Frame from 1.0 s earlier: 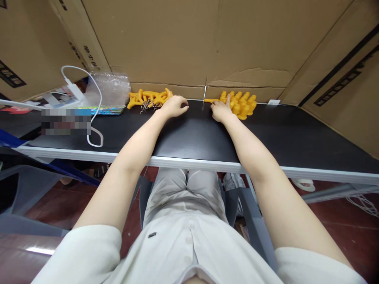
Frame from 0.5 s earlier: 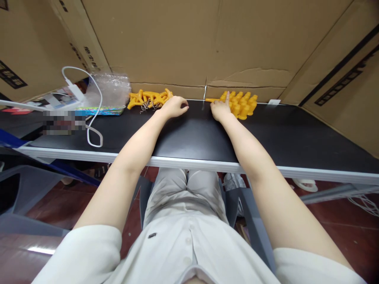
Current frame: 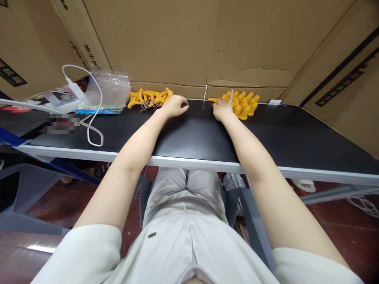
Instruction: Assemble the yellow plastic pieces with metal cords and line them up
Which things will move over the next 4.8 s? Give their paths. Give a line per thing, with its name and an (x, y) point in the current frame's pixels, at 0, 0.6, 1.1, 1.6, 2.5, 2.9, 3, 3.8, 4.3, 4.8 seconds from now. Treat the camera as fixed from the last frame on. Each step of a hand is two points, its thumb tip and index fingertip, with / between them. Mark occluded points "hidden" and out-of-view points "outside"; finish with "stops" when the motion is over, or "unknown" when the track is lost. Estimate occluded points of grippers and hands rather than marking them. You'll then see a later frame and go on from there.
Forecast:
yellow T-handle corkscrew: hidden hidden hidden (154, 97) (157, 97) (165, 77) (171, 77) (182, 86) (183, 93) (182, 93)
left hand: (187, 107)/(188, 108) (186, 107)/(188, 108) (182, 102)/(185, 99) (164, 103)/(163, 98) (168, 102)/(166, 102) (173, 83)/(167, 88) (176, 86)/(170, 89) (191, 94)/(188, 93) stops

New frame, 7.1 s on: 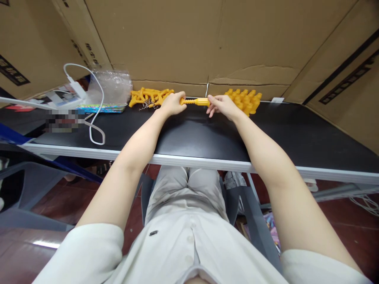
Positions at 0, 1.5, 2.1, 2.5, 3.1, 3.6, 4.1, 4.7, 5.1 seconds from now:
yellow T-handle corkscrew: (188, 101) (191, 101) (191, 101) (190, 100) (190, 100) (190, 99) (210, 88) (213, 96) (215, 96)
yellow plastic corkscrew sleeve: (203, 102) (205, 102) (206, 102) (204, 101) (204, 102) (207, 98) (223, 92) (216, 103) (216, 104)
left hand: (182, 107)/(184, 102) (186, 107)/(188, 99) (189, 106)/(189, 99) (188, 105)/(187, 98) (188, 105)/(187, 99) (191, 105)/(189, 91) (189, 106)/(189, 108) stops
right hand: (202, 93)/(207, 106) (205, 86)/(207, 104) (209, 83)/(204, 107) (203, 95)/(208, 101) (202, 95)/(207, 101) (208, 88)/(213, 94) (214, 94)/(218, 88) (214, 108)/(210, 102) (216, 107)/(213, 102)

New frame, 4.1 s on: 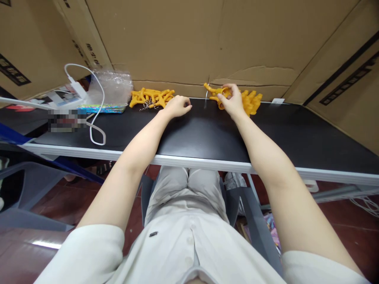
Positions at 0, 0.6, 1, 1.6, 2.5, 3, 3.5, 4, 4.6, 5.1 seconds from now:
yellow T-handle corkscrew: (210, 88) (214, 96) stops
yellow plastic corkscrew sleeve: (224, 92) (216, 104) (216, 105) (216, 104) (216, 104) (216, 104) (216, 104) hidden hidden hidden
yellow T-handle corkscrew: hidden hidden hidden hidden hidden hidden hidden hidden (152, 95) (157, 84)
yellow plastic corkscrew sleeve: hidden hidden hidden hidden hidden (235, 112) (224, 110) (213, 108) stops
left hand: (189, 107)/(189, 108) (189, 109)/(189, 110) (189, 109)/(190, 110) (190, 109)/(190, 111) (189, 109)/(190, 111) (189, 109)/(190, 111) (190, 109)/(190, 111) (189, 109)/(190, 110) (164, 106)/(158, 98) (159, 91)/(158, 87)
right hand: (214, 95)/(218, 88) (214, 108)/(211, 102) (217, 108)/(213, 102) (224, 106)/(220, 100) (223, 108)/(215, 106) (225, 100)/(222, 102) unknown

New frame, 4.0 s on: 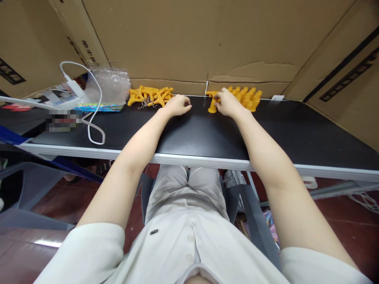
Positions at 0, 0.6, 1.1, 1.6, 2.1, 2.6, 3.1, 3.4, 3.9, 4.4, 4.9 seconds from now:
yellow T-handle corkscrew: hidden (150, 93) (155, 82) (182, 85) (186, 86) (190, 103) (190, 100) stops
yellow plastic corkscrew sleeve: (213, 106) (212, 106) (212, 106) (210, 102) (204, 104) (206, 103) (207, 100) (204, 101) stops
left hand: (188, 107)/(189, 108) (163, 104)/(157, 96) (158, 89)/(157, 85) (181, 83)/(180, 85) (187, 85)/(185, 86) (187, 107)/(188, 91) (186, 106)/(189, 100) (182, 107)/(187, 100) (183, 106)/(187, 100) stops
right hand: (214, 104)/(211, 101) (215, 104)/(211, 100) (211, 104)/(213, 99) (207, 108)/(207, 101) (203, 109)/(201, 104) (204, 108)/(201, 102) (202, 105)/(200, 97) (201, 108)/(202, 95) (205, 92)/(208, 102) (206, 89)/(207, 104) (204, 97)/(209, 101)

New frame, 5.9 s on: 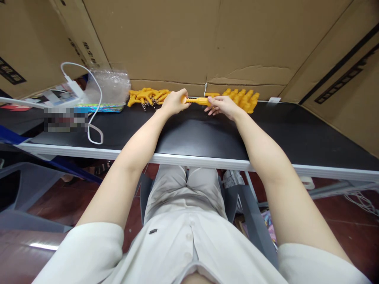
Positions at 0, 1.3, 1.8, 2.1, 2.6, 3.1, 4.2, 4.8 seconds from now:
yellow T-handle corkscrew: (189, 100) (190, 101) (189, 101) (189, 101) (189, 101) (196, 97) (208, 95) (208, 94)
yellow plastic corkscrew sleeve: (203, 102) (203, 102) (203, 102) (202, 102) (202, 101) (211, 94) (209, 103) (209, 103)
left hand: (187, 106)/(187, 99) (186, 106)/(187, 100) (186, 106)/(187, 100) (186, 106)/(187, 100) (186, 106)/(187, 99) (182, 101)/(185, 86) (185, 104)/(187, 102) (185, 104)/(188, 103)
right hand: (201, 96)/(205, 103) (204, 94)/(208, 100) (203, 98)/(207, 102) (204, 98)/(208, 102) (205, 98)/(209, 101) (210, 91)/(216, 89) (208, 108)/(204, 101) (206, 106)/(204, 104)

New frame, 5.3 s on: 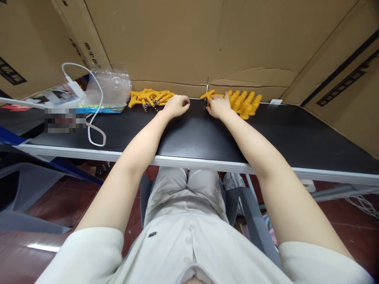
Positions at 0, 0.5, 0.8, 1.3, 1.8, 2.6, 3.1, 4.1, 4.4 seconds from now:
yellow T-handle corkscrew: hidden hidden hidden hidden (141, 98) (171, 94) (190, 103) (193, 105) (193, 105)
yellow plastic corkscrew sleeve: hidden (243, 104) (233, 108) (217, 109) (216, 109) (216, 109) (212, 108) (210, 105) (210, 105)
left hand: (187, 106)/(189, 107) (187, 107)/(189, 108) (187, 107)/(189, 109) (176, 101)/(178, 99) (149, 102)/(151, 98) (168, 98)/(168, 93) (185, 105)/(188, 101) (190, 108)/(191, 104) (190, 109)/(192, 105)
right hand: (206, 107)/(206, 101) (239, 99)/(237, 98) (234, 106)/(234, 103) (212, 115)/(217, 112) (211, 116)/(217, 112) (211, 116)/(215, 112) (214, 112)/(210, 108) (207, 110)/(204, 103) (207, 110)/(204, 103)

